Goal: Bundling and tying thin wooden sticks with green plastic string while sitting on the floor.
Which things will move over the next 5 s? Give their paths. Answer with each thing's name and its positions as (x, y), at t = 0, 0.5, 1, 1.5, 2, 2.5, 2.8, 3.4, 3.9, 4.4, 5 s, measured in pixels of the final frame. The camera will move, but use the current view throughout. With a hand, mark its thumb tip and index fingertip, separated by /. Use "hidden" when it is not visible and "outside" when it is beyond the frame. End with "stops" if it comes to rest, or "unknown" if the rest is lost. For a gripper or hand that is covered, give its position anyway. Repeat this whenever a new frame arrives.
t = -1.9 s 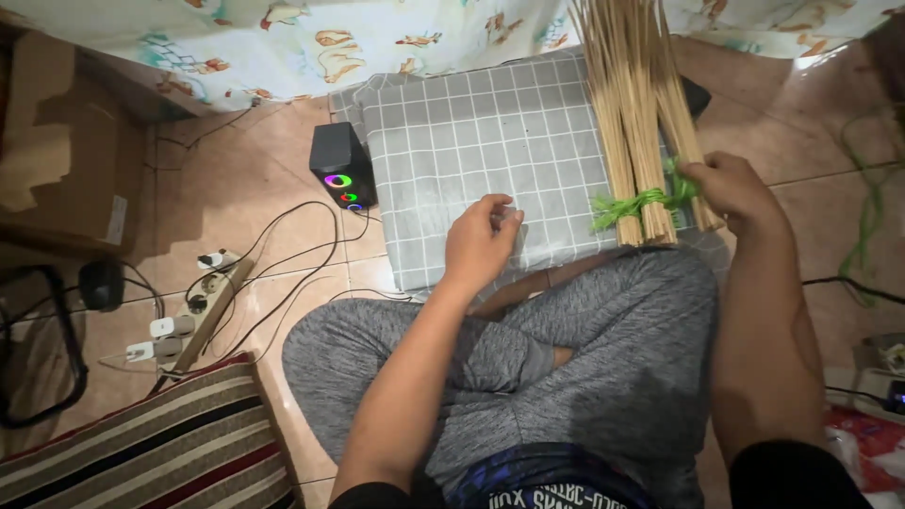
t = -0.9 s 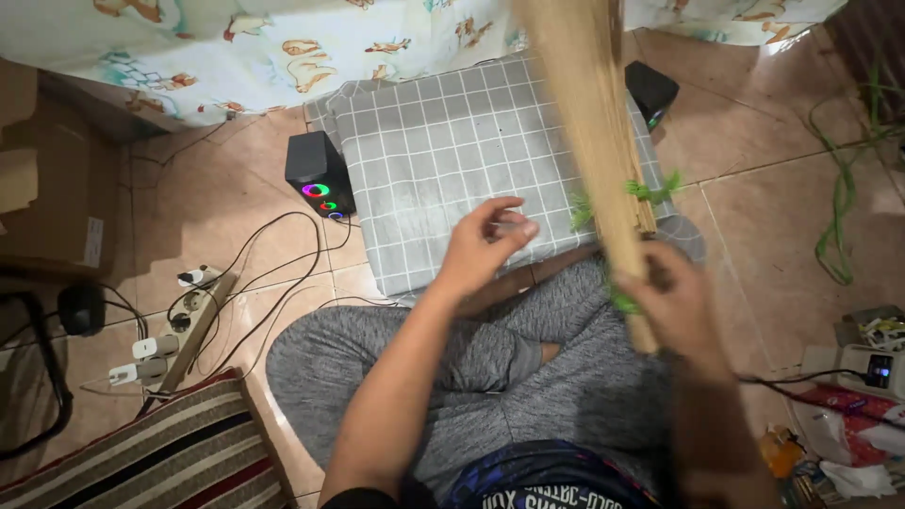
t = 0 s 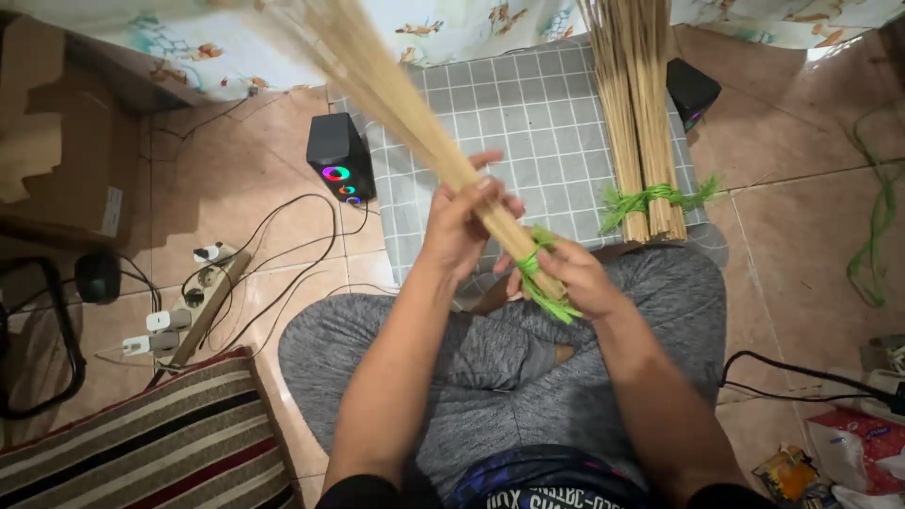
bundle of thin wooden sticks: (431, 141) (388, 128) (374, 131) (282, 159) (274, 164) (391, 146) (418, 155) (387, 146) (364, 133) (326, 141) (234, 175)
green plastic string: (537, 276) (525, 239) (507, 255) (479, 232) (476, 237) (492, 263) (507, 274) (531, 263) (515, 247) (541, 212) (570, 175)
left hand: (482, 178)/(481, 153) (468, 175)/(443, 151) (467, 166)/(467, 151) (397, 160)/(391, 148) (383, 162)/(379, 160) (440, 165)/(423, 162) (461, 170)/(444, 163) (441, 165)/(432, 168) (444, 161)/(446, 151) (438, 162)/(436, 161) (327, 163)/(325, 162)
right hand: (541, 251)/(512, 231) (514, 254)/(524, 220) (516, 257)/(514, 242) (497, 269)/(508, 276) (506, 274)/(506, 276) (507, 270)/(498, 265) (509, 258)/(504, 258) (603, 212)/(569, 215) (485, 254)/(483, 210) (484, 247)/(483, 213) (546, 168)/(561, 169)

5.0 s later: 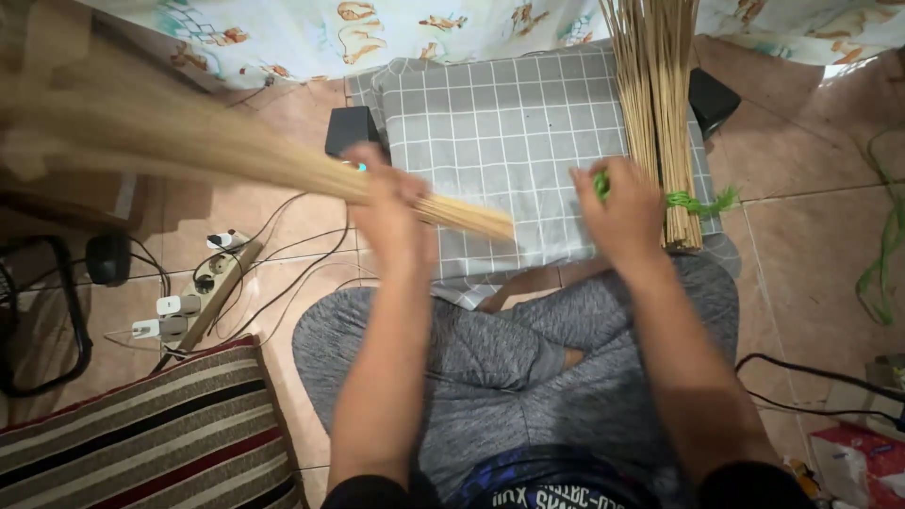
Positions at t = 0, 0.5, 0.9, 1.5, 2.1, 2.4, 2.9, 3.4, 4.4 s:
bundle of thin wooden sticks: (283, 163) (477, 158) (503, 155) (467, 167) (472, 182) (472, 179) (478, 173) stops
bundle of thin wooden sticks: (672, 120) (672, 120) (672, 120) (672, 120) (672, 120) (672, 120) (691, 114) (718, 106) (366, 125)
green plastic string: (601, 184) (613, 149) stops
green plastic string: (679, 201) (679, 201) (679, 201) (679, 201) (679, 201) (679, 201) (680, 198) (713, 213) (523, 233)
left hand: (374, 156)/(372, 155) (521, 189)/(520, 190) (529, 188)/(502, 181) (498, 176)/(446, 162) (479, 201)/(466, 173) (505, 196)/(475, 162) (524, 203)/(500, 165) (524, 212)/(500, 169) (466, 146)/(458, 142)
right hand: (581, 174)/(596, 177) (554, 229)/(579, 190) (522, 270)/(534, 226) (484, 269)/(477, 241) (505, 254)/(519, 225) (516, 251)/(521, 231) (666, 182)/(699, 159) (706, 200)/(740, 165) (534, 271)/(533, 197)

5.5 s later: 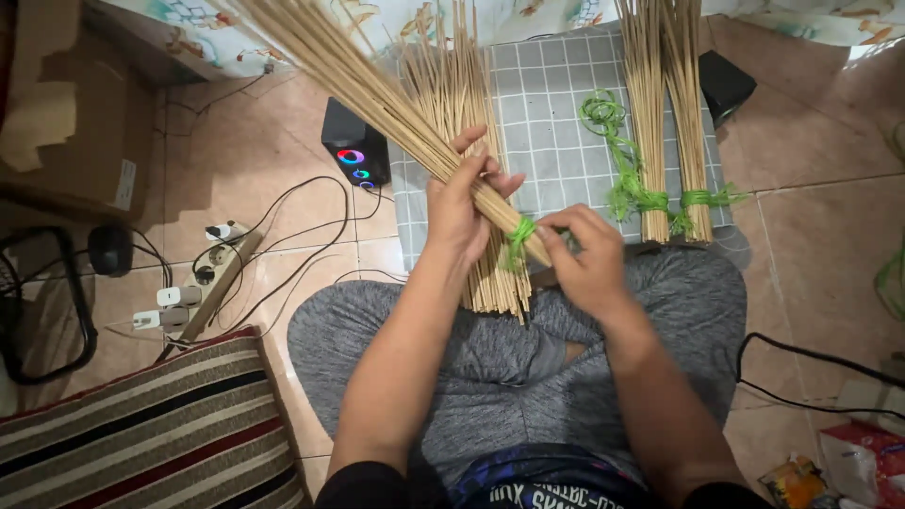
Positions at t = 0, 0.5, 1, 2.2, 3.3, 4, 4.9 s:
bundle of thin wooden sticks: (396, 120) (331, 144) (415, 142) (422, 139) (348, 131) (434, 140) (535, 145)
green plastic string: (520, 235) (483, 217) (512, 235) (531, 238) hidden (626, 95) (626, 95)
left hand: (480, 145)/(474, 127) (415, 142)/(413, 127) (472, 155)/(470, 134) (499, 164)/(500, 136) (458, 149)/(443, 124) (484, 170)/(489, 159) (492, 183)/(463, 146)
right hand: (537, 230)/(537, 230) (496, 268)/(496, 265) (562, 226)/(560, 218) (497, 251)/(504, 215) (509, 227)/(524, 206) (593, 145)/(632, 100) (521, 224)/(544, 176)

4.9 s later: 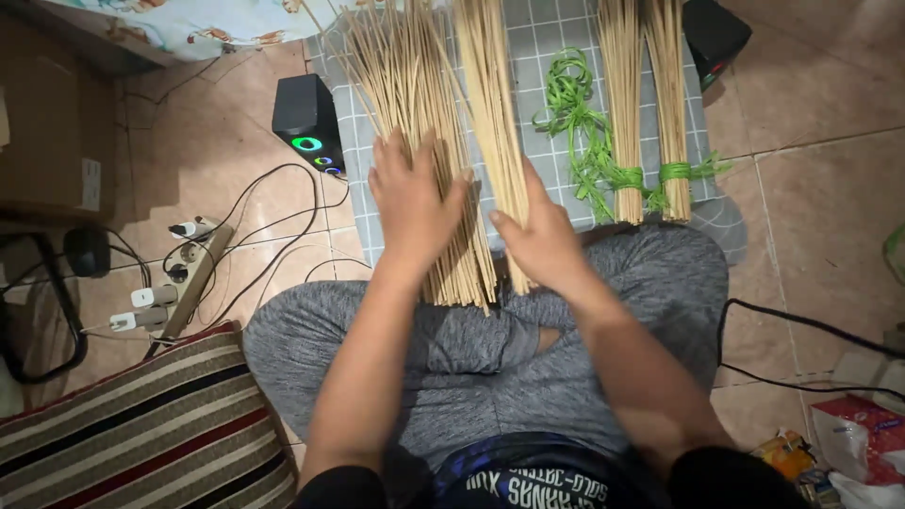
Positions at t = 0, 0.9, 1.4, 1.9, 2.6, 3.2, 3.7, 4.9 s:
bundle of thin wooden sticks: (495, 134) (492, 144) (492, 144) (492, 144) (492, 144) (492, 144) (464, 145) (454, 148)
bundle of thin wooden sticks: (622, 105) (622, 105) (640, 104) (623, 107) (635, 126) (537, 125) (526, 124) (534, 127)
green plastic string: (622, 178) hidden hidden (619, 177) (638, 227) (569, 229) stops
left hand: (460, 171)/(428, 132) (510, 190)/(499, 149) (504, 201)/(493, 149) (502, 195)/(501, 165) (508, 194)/(514, 157) (516, 200)/(519, 177) (507, 192)/(484, 176) (507, 205)/(482, 162)
right hand: (494, 214)/(520, 159) (636, 135)/(642, 109) (643, 153)/(676, 91) (618, 161)/(645, 122) (636, 194)/(666, 134) (554, 200)/(569, 150) (544, 198)/(555, 152) (548, 194)/(560, 148)

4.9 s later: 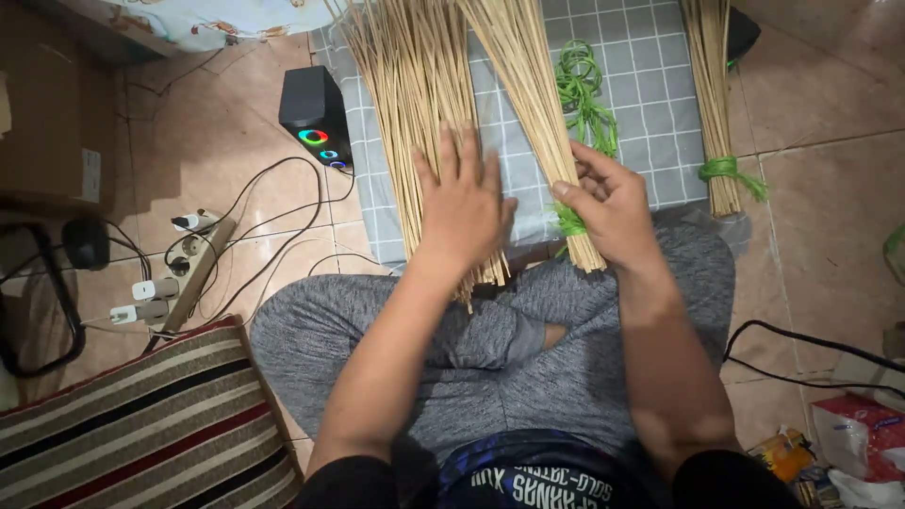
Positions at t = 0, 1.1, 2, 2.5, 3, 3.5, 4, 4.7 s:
bundle of thin wooden sticks: (430, 141) (400, 141) stops
bundle of thin wooden sticks: (540, 120) (346, 112) (330, 117) (278, 127) (269, 138) (243, 149) (232, 147) (266, 140)
green plastic string: (570, 221) (525, 210) (488, 218) (482, 203) (528, 190) (593, 174) (610, 167) (571, 179)
left hand: (511, 200)/(486, 156) (429, 123)/(417, 109) (422, 122)/(415, 103) (360, 125)/(347, 98) (361, 118)/(346, 103) (348, 125)/(334, 109) (332, 123)/(319, 107) (408, 121)/(396, 99)
right hand: (554, 189)/(566, 142) (499, 246)/(505, 170) (510, 219)/(510, 222) (543, 191)/(530, 192) (635, 161)/(631, 183) (813, 128)/(793, 144) (898, 150)/(854, 152) (562, 187)/(578, 141)

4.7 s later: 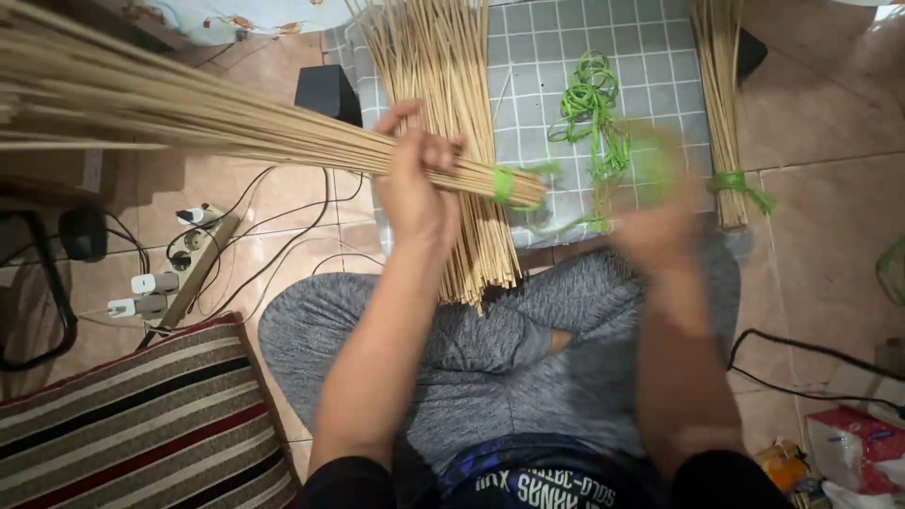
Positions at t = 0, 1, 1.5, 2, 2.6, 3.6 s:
bundle of thin wooden sticks: (290, 134) (368, 130) (501, 143) (515, 131) (494, 135) (511, 136)
bundle of thin wooden sticks: (721, 107) (721, 107) (721, 107) (721, 107) (721, 107) (773, 105)
green plastic string: (580, 191) (642, 100) (650, 129) stops
left hand: (430, 124)/(420, 102) (474, 149)/(475, 128) (507, 146)/(463, 116) (494, 203)/(484, 169) (506, 183)/(502, 147) (553, 209)/(543, 169)
right hand: (573, 196)/(592, 153) (595, 162)/(625, 125) (514, 238)/(539, 171) (503, 212)/(539, 151) (527, 194)/(526, 171) (768, 196)/(805, 150)

